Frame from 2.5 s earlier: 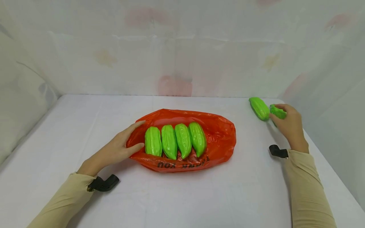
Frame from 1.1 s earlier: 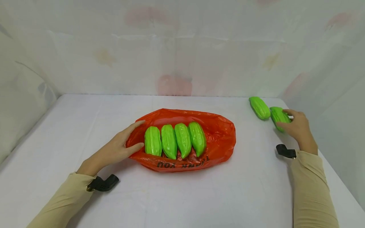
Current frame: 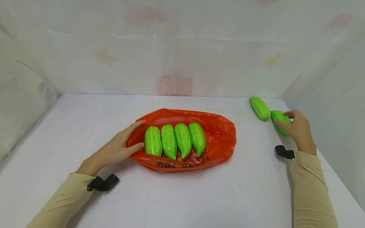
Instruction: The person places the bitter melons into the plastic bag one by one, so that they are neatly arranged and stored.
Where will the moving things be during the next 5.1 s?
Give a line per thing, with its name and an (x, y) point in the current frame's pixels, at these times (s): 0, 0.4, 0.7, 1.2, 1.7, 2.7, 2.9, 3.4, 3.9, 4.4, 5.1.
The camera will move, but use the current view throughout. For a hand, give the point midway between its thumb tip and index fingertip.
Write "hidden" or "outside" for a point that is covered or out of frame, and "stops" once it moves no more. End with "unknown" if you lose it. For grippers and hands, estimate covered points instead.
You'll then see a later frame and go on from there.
green bitter melon: (282, 122) (282, 123) (283, 120) (280, 115) (272, 110) (253, 109) (251, 109) (243, 107) (235, 107) (222, 112) (214, 122)
right hand: (278, 117) (278, 117) (280, 115) (277, 108) (268, 103) (247, 101) (245, 101) (239, 100) (231, 101) (218, 106) (209, 117)

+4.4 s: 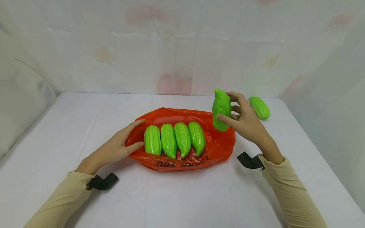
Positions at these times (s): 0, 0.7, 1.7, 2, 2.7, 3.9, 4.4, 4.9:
green bitter melon: (222, 111) (214, 121) (211, 131) stops
right hand: (218, 105) (209, 116) (203, 128) (204, 128) (206, 128) (212, 121) (217, 118) (227, 112)

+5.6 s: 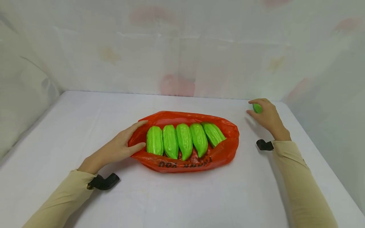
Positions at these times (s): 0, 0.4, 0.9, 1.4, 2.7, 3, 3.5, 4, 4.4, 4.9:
green bitter melon: (260, 110) (260, 110) (262, 109) (261, 112) (255, 108) (252, 107) (246, 107) (237, 107) (231, 109) (220, 115)
right hand: (245, 107) (250, 107) (255, 107) (255, 109) (250, 108) (248, 107) (241, 106) (231, 107) (225, 110) (215, 116)

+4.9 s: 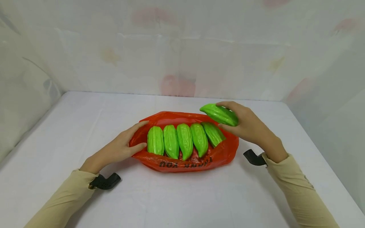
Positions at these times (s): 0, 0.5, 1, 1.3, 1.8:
green bitter melon: (220, 115) (208, 123) (195, 136) (193, 144) (191, 153)
right hand: (215, 116) (203, 126) (191, 138) (188, 146) (188, 156)

